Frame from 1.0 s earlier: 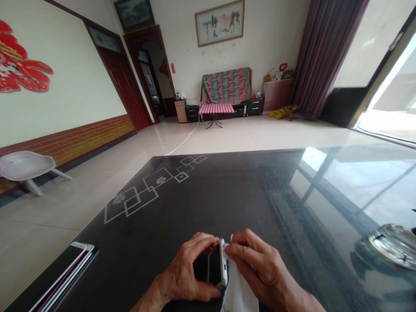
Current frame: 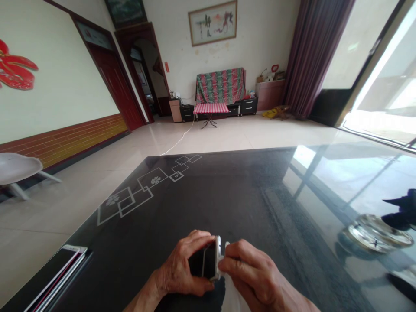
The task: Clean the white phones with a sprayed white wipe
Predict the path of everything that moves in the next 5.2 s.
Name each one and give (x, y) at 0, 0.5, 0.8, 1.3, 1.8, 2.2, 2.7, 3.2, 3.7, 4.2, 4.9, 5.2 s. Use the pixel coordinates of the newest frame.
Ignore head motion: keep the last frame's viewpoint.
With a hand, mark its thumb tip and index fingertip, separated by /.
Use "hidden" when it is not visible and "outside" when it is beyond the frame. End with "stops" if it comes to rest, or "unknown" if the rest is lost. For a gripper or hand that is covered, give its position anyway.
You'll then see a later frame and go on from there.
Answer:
white smartphone: (208, 261) (206, 260) (207, 260) (207, 261) (213, 270) (213, 264) (215, 266) (211, 246) (213, 254) (213, 254) (212, 258) (211, 258)
white wipe with zigzag edges: (233, 293) (231, 276) (231, 290) (235, 301) outside (253, 296) (259, 302) (258, 290) (244, 282) (240, 278) (234, 299) (233, 286)
left hand: (204, 283)/(217, 240) (203, 280)/(215, 240) (204, 279)/(215, 240) (206, 281)/(217, 241) (212, 291)/(221, 252) (207, 296)/(214, 242) (202, 285)/(210, 255) (202, 273)/(210, 238) (209, 281)/(216, 243) (213, 286)/(216, 240) (209, 288)/(215, 244) (209, 288)/(214, 244)
right hand: (231, 268)/(218, 268) (227, 244)/(215, 243) (228, 257)/(216, 256) (230, 265)/(217, 265) (246, 290)/(231, 292) (253, 254)/(246, 255) (249, 257)/(243, 258) (251, 252)/(247, 259) (241, 241)/(234, 243) (237, 239)/(228, 242) (238, 267)/(224, 265) (235, 254)/(222, 253)

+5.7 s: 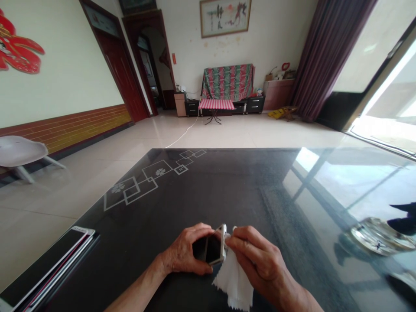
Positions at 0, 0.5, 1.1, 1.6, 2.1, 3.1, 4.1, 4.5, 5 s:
white smartphone: (213, 247) (213, 246) (211, 246) (212, 246) (203, 231) (188, 205) (203, 228) (200, 223) (206, 231)
white wipe with zigzag edges: (234, 277) (236, 274) (229, 281) (232, 266) (228, 271) (225, 272) (218, 236) (210, 254) (220, 236)
left hand: (212, 276)/(218, 236) (212, 274)/(218, 235) (210, 274)/(217, 234) (211, 273)/(217, 237) (203, 257)/(209, 232) (192, 211)/(193, 207) (205, 253)/(211, 229) (196, 240)/(206, 225) (206, 250)/(212, 229)
right hand: (238, 246)/(224, 243) (237, 246)/(224, 245) (232, 251)/(217, 250) (234, 239)/(222, 238) (230, 253)/(221, 252) (228, 240)/(223, 243) (222, 211)/(216, 213) (210, 237)/(201, 238) (221, 214)/(216, 214)

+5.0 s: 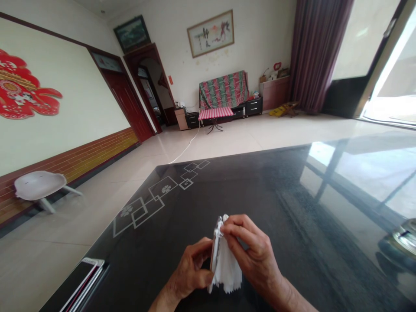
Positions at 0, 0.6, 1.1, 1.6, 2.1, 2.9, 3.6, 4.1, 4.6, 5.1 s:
white smartphone: (214, 255) (213, 244) (236, 277) (232, 264) outside (241, 289) (230, 288) (229, 287) (236, 285) (239, 296)
white wipe with zigzag edges: (228, 263) (217, 295) (251, 305) outside outside outside (255, 279) (244, 287) (253, 285) (262, 299)
left hand: (216, 280)/(222, 251) (216, 270)/(214, 241) outside/(237, 271) (241, 311)/(235, 262) outside outside/(242, 288) outside/(240, 284) outside/(237, 285) outside/(239, 285) outside/(244, 297)
right hand: (227, 234)/(221, 236) (220, 266)/(217, 272) (241, 251)/(238, 251) (239, 302)/(235, 297) (270, 311)/(266, 304) (285, 304)/(265, 253) (261, 270)/(264, 260) (249, 275)/(240, 268) (253, 266)/(240, 260) (260, 282)/(245, 277)

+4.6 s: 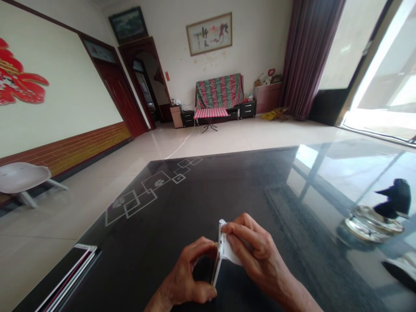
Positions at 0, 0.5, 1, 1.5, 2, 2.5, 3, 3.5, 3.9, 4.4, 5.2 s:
white smartphone: (218, 256) (220, 264) (219, 255) (221, 251) (218, 253) stops
white wipe with zigzag edges: (230, 249) (236, 258) (241, 280) (253, 248) (229, 235) (240, 249) (240, 256) (237, 250) (231, 262) (227, 255) (227, 251)
left hand: (216, 295)/(220, 255) (220, 307)/(224, 265) (218, 286)/(218, 258) (216, 272)/(209, 258) (218, 274)/(208, 259) (218, 273)/(209, 259) (221, 286)/(206, 253) (216, 285)/(206, 266) (218, 287)/(206, 264) stops
right hand: (231, 236)/(221, 233) (235, 246)/(224, 244) (244, 266)/(232, 265) (255, 245)/(251, 240) (231, 227)/(226, 230) (240, 240)/(238, 250) (245, 254)/(239, 248) (237, 244)/(233, 248) (230, 262)/(224, 267) (229, 248)/(224, 249) (228, 246)/(224, 251)

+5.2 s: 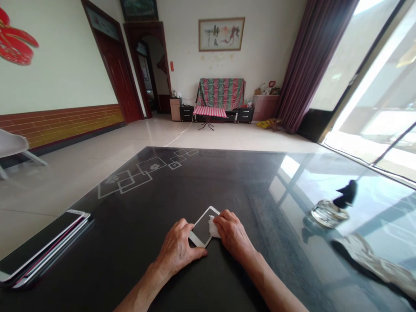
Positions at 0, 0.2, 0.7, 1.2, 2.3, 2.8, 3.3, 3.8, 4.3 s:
white smartphone: (205, 227) (204, 228) (205, 226) (203, 218) (206, 202) (203, 200) (220, 205) (286, 228) (306, 239)
white wipe with zigzag edges: (214, 227) (213, 231) (219, 239) (212, 262) stops
left hand: (203, 250)/(196, 233) (201, 249)/(196, 234) (203, 249)/(195, 237) (199, 234)/(192, 231) (209, 217)/(197, 206) (203, 212)/(197, 201) (197, 214)/(197, 202) (198, 213)/(196, 205) (198, 214)/(195, 206)
right hand: (217, 221)/(212, 226) (217, 226)/(212, 230) (225, 233)/(220, 235) (220, 233)/(216, 237) (208, 204)/(207, 209) (199, 192)/(202, 201) (214, 202)/(219, 204) (289, 240)/(296, 231) (308, 248)/(316, 243)

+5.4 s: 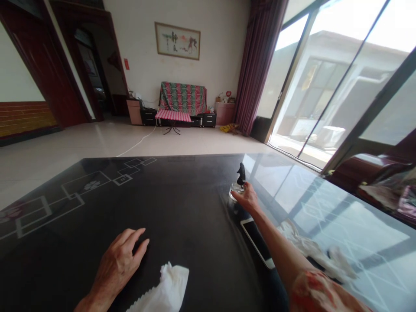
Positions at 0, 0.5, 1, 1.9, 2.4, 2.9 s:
white smartphone: (258, 243) (258, 243) (258, 243) (260, 240) (271, 239) (270, 238)
crumpled off-white cloth: (317, 251) (330, 255) (380, 286) (386, 285) stops
right hand: (235, 189)/(241, 184) (282, 230)/(281, 225) (350, 234)/(348, 233) (262, 252)/(267, 229) (272, 248)/(280, 230) (273, 247)/(283, 229)

